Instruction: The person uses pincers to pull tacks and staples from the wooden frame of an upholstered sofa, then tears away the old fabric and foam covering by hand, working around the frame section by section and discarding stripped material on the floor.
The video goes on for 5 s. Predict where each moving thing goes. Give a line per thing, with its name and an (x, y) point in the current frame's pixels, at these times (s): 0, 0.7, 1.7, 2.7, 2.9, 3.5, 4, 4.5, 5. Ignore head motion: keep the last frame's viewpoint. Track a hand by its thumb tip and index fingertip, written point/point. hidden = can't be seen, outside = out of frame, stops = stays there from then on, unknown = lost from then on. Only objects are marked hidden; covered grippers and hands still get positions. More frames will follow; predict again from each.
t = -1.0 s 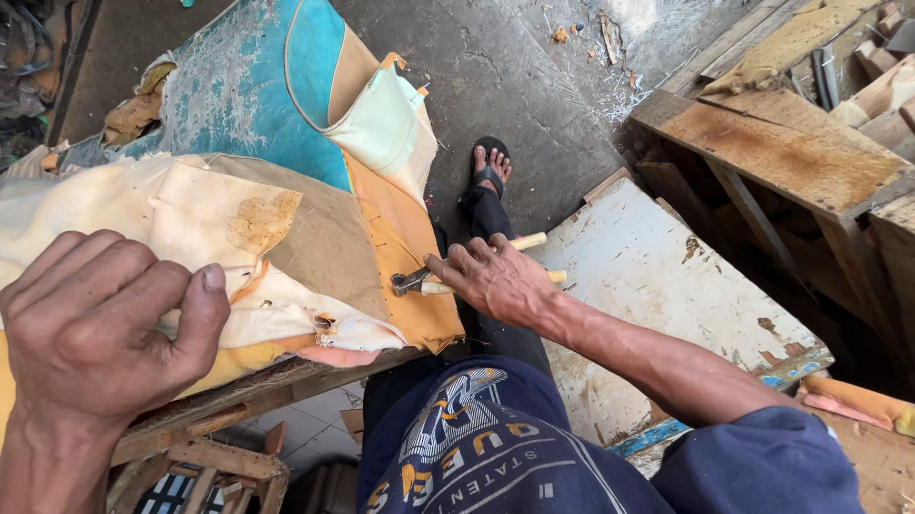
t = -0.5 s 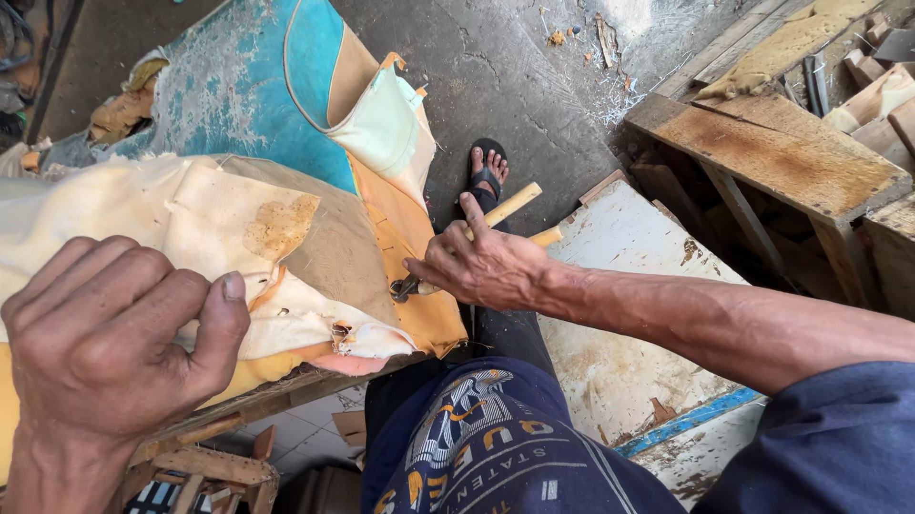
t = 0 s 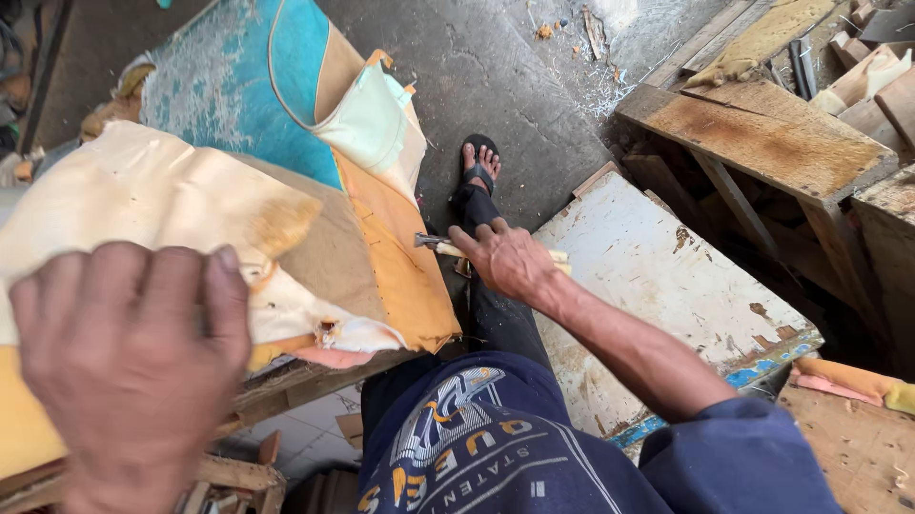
wooden-handled pincers: (479, 254) (542, 278) (551, 281) (536, 273) (544, 278) (399, 266) (365, 82) (454, 206) (438, 220)
cream, tan and teal upholstery cover: (272, 228) (271, 238) (268, 241) (257, 234) (274, 237) (247, 215) (217, 214) (260, 101) (216, 92)
left hand: (257, 272)/(229, 282) (417, 254)/(406, 242) (410, 246)/(390, 257) (428, 333)/(415, 336) (428, 274)/(424, 275) (370, 191)/(381, 210) (374, 232)/(315, 195) (177, 55)/(170, 62) (153, 107)/(129, 64)
right hand: (479, 255)/(456, 230) (541, 298)/(546, 271) (545, 300)/(552, 276) (529, 289)/(538, 269) (536, 293)/(542, 277) (378, 302)/(388, 233) (338, 73)/(364, 45) (454, 230)/(445, 183) (431, 233)/(387, 233)

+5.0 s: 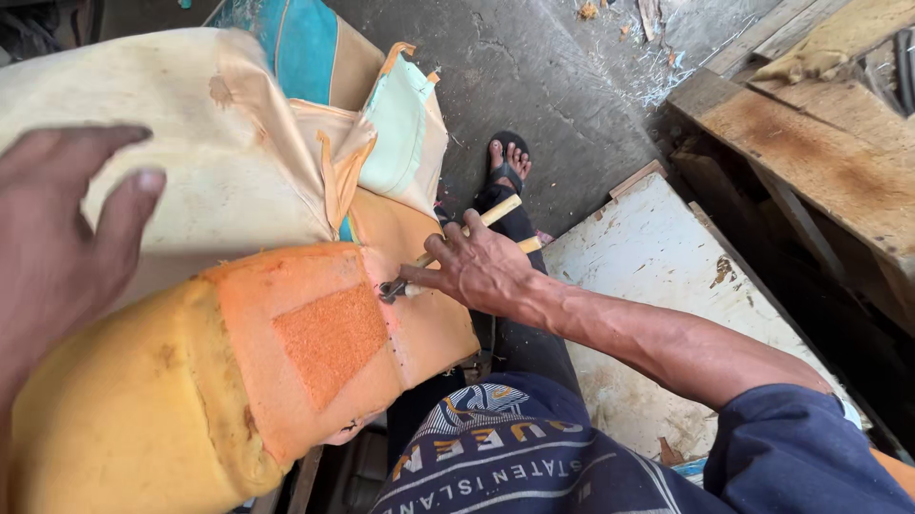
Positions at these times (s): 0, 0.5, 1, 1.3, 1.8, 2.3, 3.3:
wooden-handled pincers: (450, 257) (442, 319) (457, 260) (463, 266) (463, 305) (468, 269) (475, 276)
left hand: (151, 188)/(127, 144) (190, 365)/(181, 347) (174, 331)/(169, 324) (169, 320)/(168, 315) (146, 317)/(152, 312) (139, 313)/(146, 303) (144, 305)/(149, 293)
right hand: (442, 271)/(398, 269) (443, 335)/(432, 302) (445, 275)/(402, 272) (443, 282)/(402, 273) (450, 317)/(428, 290) (456, 282)/(400, 287) (455, 293)/(409, 285)

